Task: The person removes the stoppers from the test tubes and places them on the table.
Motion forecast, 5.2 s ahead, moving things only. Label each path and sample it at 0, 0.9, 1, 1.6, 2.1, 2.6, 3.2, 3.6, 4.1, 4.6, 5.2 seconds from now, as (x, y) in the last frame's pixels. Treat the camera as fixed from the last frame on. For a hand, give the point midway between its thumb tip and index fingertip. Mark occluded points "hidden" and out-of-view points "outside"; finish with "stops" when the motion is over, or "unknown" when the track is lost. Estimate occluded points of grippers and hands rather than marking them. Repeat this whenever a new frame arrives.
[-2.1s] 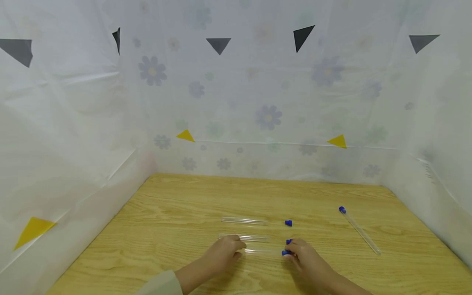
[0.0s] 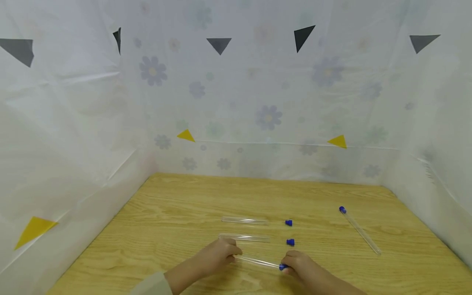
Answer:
blue stopper: (283, 266) (283, 269) (283, 268) (287, 257) (286, 257) (286, 260) (286, 262) (286, 263) (285, 263) (286, 265) (286, 269)

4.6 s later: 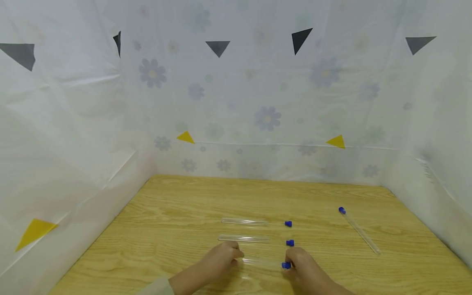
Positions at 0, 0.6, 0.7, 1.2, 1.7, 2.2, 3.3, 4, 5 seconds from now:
clear glass test tube: (254, 262) (253, 264) (253, 264) (251, 261) (248, 257) stops
blue stopper: (286, 265) (286, 270) (286, 270) (289, 261) (292, 259) stops
left hand: (242, 263) (241, 262) (240, 262) (240, 263) (237, 259) (236, 259) (236, 257) (235, 257) (239, 249)
right hand: (288, 272) (285, 276) (285, 278) (288, 268) (290, 263) (292, 261) (290, 260) (290, 260) (295, 255)

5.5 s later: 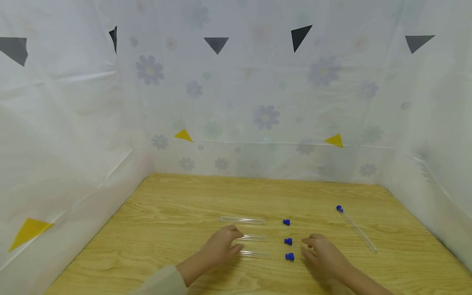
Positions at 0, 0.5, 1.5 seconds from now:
left hand: (245, 243) (254, 236) (275, 225)
right hand: (303, 250) (310, 244) (329, 231)

